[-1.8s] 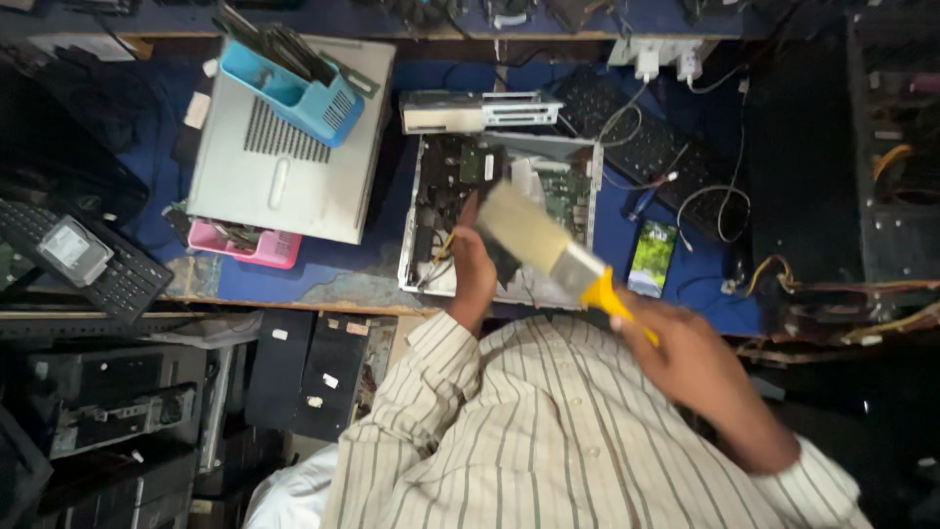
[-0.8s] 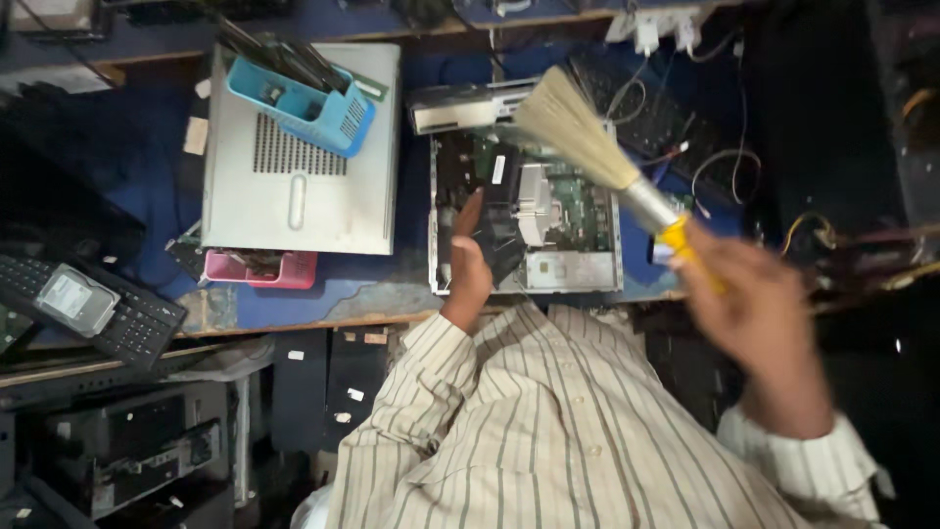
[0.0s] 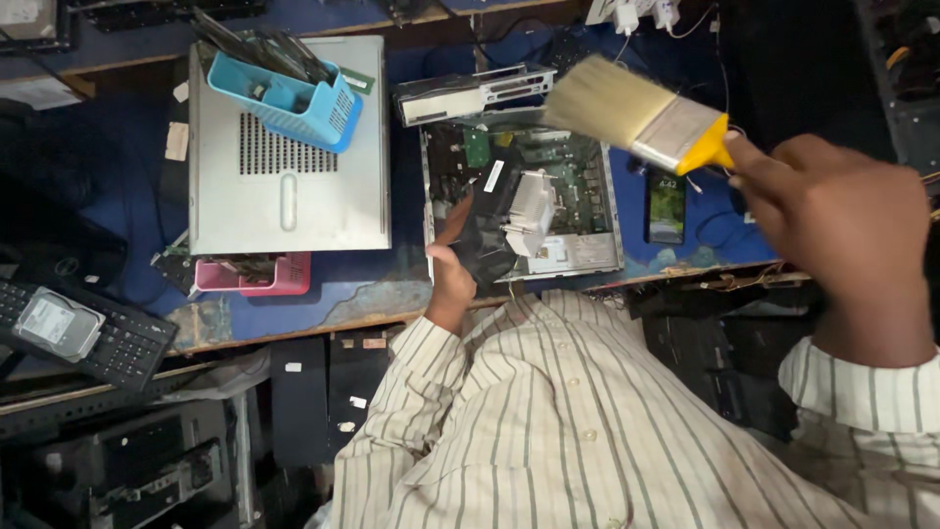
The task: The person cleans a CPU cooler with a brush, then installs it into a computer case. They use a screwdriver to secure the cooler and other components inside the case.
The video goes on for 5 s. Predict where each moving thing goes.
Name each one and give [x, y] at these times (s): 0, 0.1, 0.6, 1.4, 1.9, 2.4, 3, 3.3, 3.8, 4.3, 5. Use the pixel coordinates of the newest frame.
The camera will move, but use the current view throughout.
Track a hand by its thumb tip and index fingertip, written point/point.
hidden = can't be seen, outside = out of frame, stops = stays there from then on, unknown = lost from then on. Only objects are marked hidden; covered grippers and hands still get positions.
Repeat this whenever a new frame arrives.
yellow-handled paintbrush: [676, 135] [663, 151] [699, 158] [634, 265] [677, 271] [568, 269] [617, 247] [593, 267] [594, 244] [677, 225] [608, 256]
CPU cooler with black fan shroud: [502, 217] [501, 216] [503, 218] [485, 211] [476, 211] [468, 204] [463, 205] [462, 203] [464, 206] [467, 254] [464, 277]
left hand: [433, 250]/[483, 200] [434, 250]/[482, 200] [415, 236]/[471, 199] [380, 223]/[446, 190] [387, 228]/[443, 195] [399, 230]/[447, 197] [380, 229]/[431, 194] [375, 225]/[423, 190] [380, 226]/[429, 193] [398, 222]/[433, 208] [418, 228]/[451, 228]
right hand: [746, 183]/[732, 144] [725, 205]/[722, 170] [712, 228]/[713, 210] [629, 304]/[626, 279] [644, 303]/[637, 274] [597, 313]/[603, 290] [632, 290]/[638, 275] [618, 311]/[623, 287] [617, 295]/[624, 270] [681, 276]/[683, 268] [624, 295]/[625, 281]

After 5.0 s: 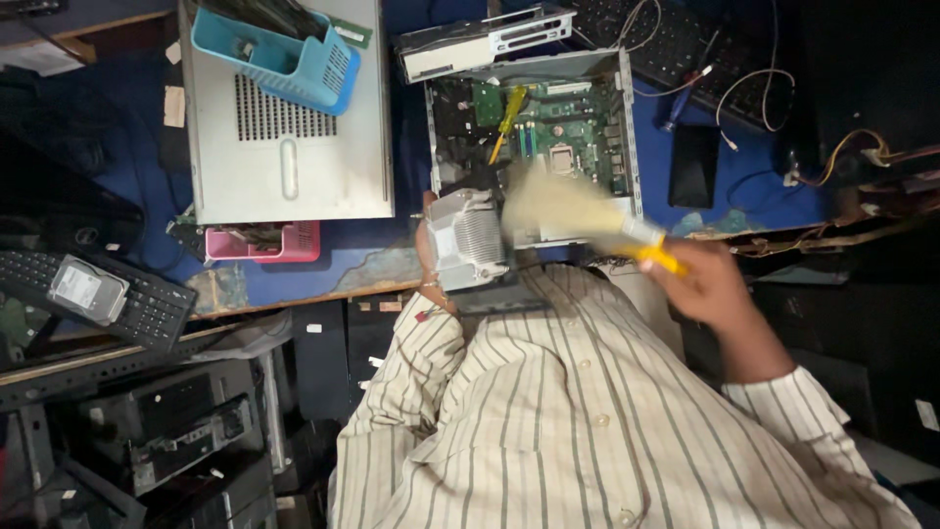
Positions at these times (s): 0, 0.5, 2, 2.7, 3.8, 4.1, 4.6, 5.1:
yellow-handled paintbrush: [629, 232] [666, 203] [634, 212] [742, 75] [730, 48] stops
CPU cooler with black fan shroud: [477, 247] [502, 215] [513, 230] [504, 193] [595, 121] [641, 133] [618, 183] [576, 156]
left hand: [427, 197]/[462, 195] [406, 199]/[465, 185] [455, 213]/[497, 186] [436, 204]/[467, 177] [553, 153]/[548, 121] [653, 178]/[635, 125] [541, 175]/[571, 162] [537, 193]/[543, 172]
right hand: [649, 265]/[651, 250] [682, 247]/[692, 222] [678, 250]/[692, 224] [717, 151]/[735, 133] [616, 190]/[627, 117] [631, 198]/[643, 117] [636, 202]/[623, 140] [605, 175]/[593, 158]

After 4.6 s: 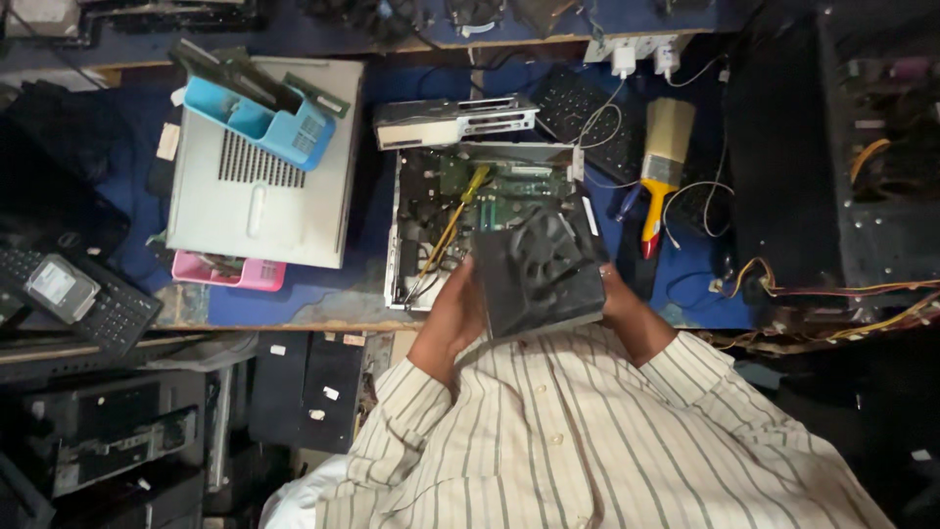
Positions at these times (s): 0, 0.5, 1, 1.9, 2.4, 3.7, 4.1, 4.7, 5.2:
CPU cooler with black fan shroud: [539, 270] [514, 237] [512, 225] [525, 233] [515, 235] [509, 221] [507, 228] [501, 227] [496, 221]
left hand: [469, 256]/[501, 246] [469, 268]/[479, 248] [484, 268]/[463, 236] [490, 265]/[489, 243] [484, 271]/[487, 264] [490, 250]/[491, 241] [476, 254]/[476, 250] [465, 282]/[470, 270] [456, 285]/[455, 256]
right hand: [554, 290]/[551, 232] [541, 256]/[535, 238] [540, 242]/[542, 235] [549, 249]/[547, 246] [543, 256]/[551, 270] [540, 254]/[552, 233] [539, 259]/[555, 237] [508, 253]/[504, 207] [510, 233]/[503, 202]

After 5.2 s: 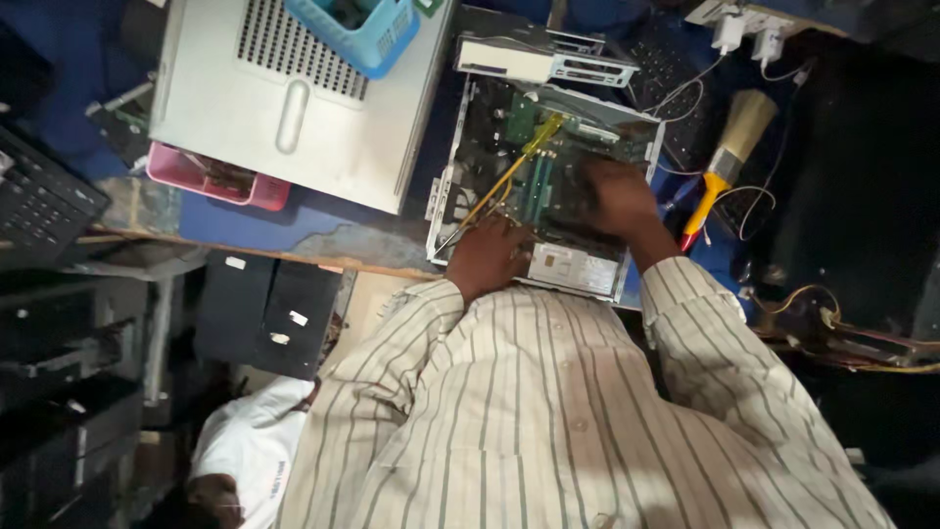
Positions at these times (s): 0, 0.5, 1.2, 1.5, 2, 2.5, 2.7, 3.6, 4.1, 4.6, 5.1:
CPU cooler with black fan shroud: [582, 197] [584, 195] [581, 191] [578, 196] [576, 197] [575, 199] [575, 199] [574, 200] [582, 198] [602, 219] [602, 219]
yellow screwdriver: [514, 168] [514, 168] [514, 168] [514, 168] [514, 168] [514, 168] [514, 168] [514, 168] [514, 168] [535, 159] [538, 141]
left hand: [528, 260]/[533, 227] [533, 248]/[538, 220] [536, 244]/[544, 216] [537, 242]/[544, 215] [535, 244]/[541, 219] [535, 246]/[541, 218] [529, 247]/[539, 222] [528, 246]/[536, 222] [528, 245]/[538, 220] [503, 194]/[503, 192] [521, 171]/[518, 160]
right hand: [583, 211]/[585, 175] [597, 209]/[588, 164] [598, 215]/[589, 167] [595, 216]/[587, 169] [600, 219]/[591, 171] [600, 214]/[587, 167] [602, 218]/[585, 165] [596, 218]/[590, 171] [591, 225]/[598, 173] [593, 253]/[610, 228] [611, 259]/[626, 235]

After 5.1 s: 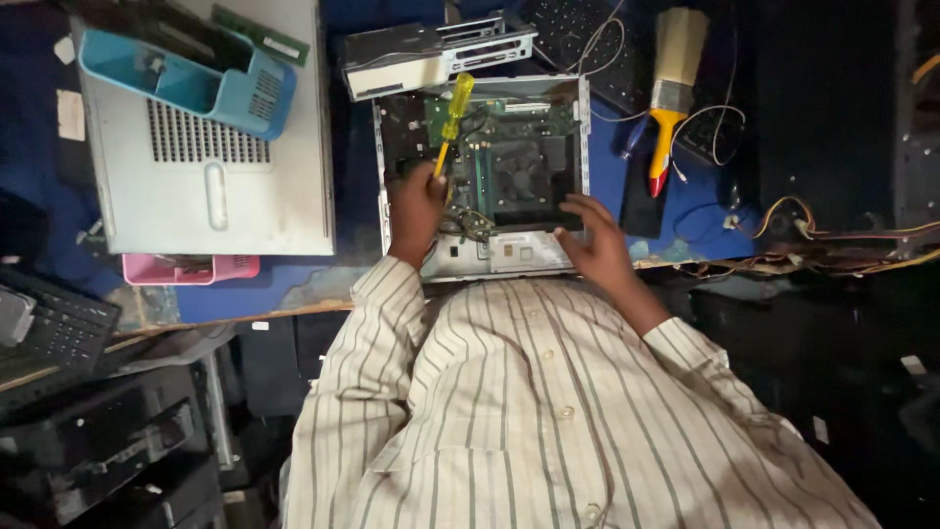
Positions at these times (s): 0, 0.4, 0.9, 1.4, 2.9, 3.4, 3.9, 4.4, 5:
yellow screwdriver: [445, 145] [530, 143] [558, 154] [554, 158] [558, 162] hidden hidden hidden [565, 170]
left hand: [444, 178]/[438, 168] [530, 171]/[533, 154] [544, 186]/[550, 168] [539, 186]/[545, 174] [544, 188]/[540, 171] [539, 188]/[539, 166] [547, 186]/[540, 169] [549, 182]/[552, 174] [542, 192]/[547, 184]
right hand: [559, 232]/[565, 205] [580, 150]/[600, 75] [573, 169]/[568, 121] [570, 172]/[562, 129] [549, 182]/[574, 152] [549, 204]/[543, 178] [556, 109]/[543, 107] [595, 181]/[568, 152] [564, 192]/[582, 153]

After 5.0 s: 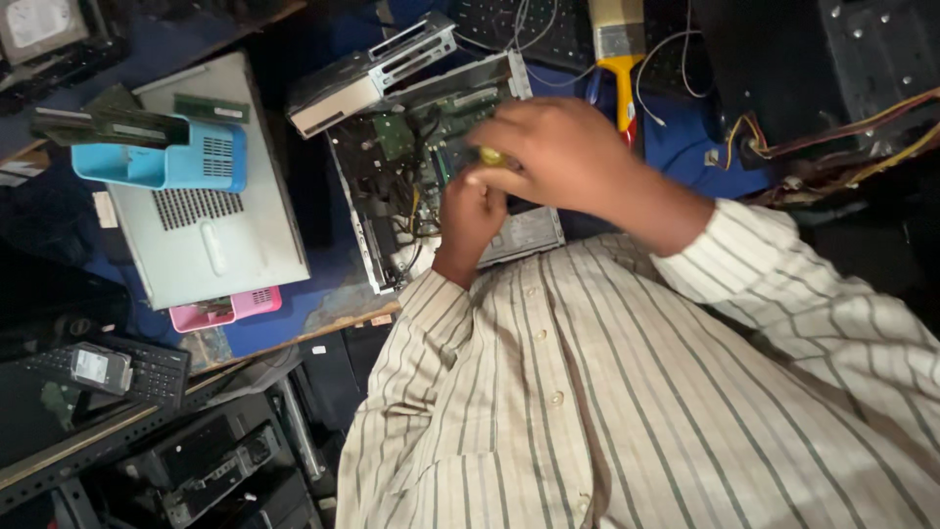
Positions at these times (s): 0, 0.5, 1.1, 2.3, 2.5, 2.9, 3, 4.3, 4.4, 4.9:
yellow screwdriver: [491, 157] [487, 145] [425, 137] [429, 137] hidden hidden hidden [458, 123] [446, 126] [435, 119]
left hand: [498, 179]/[500, 170] [495, 178]/[496, 163] [440, 152]/[444, 141] [445, 156]/[448, 148] [446, 148]/[444, 139] [471, 116]/[447, 96] [466, 115]/[442, 88] [487, 109]/[491, 105] [479, 115]/[486, 101] [465, 121]/[454, 92]
right hand: [473, 183]/[482, 140] [461, 165]/[502, 133] [423, 154]/[403, 112] [411, 161]/[408, 118] [426, 142]/[407, 126] [399, 119]/[408, 92] [400, 132]/[395, 112] [395, 91]/[460, 89] [389, 117]/[435, 94] [397, 91]/[447, 69]

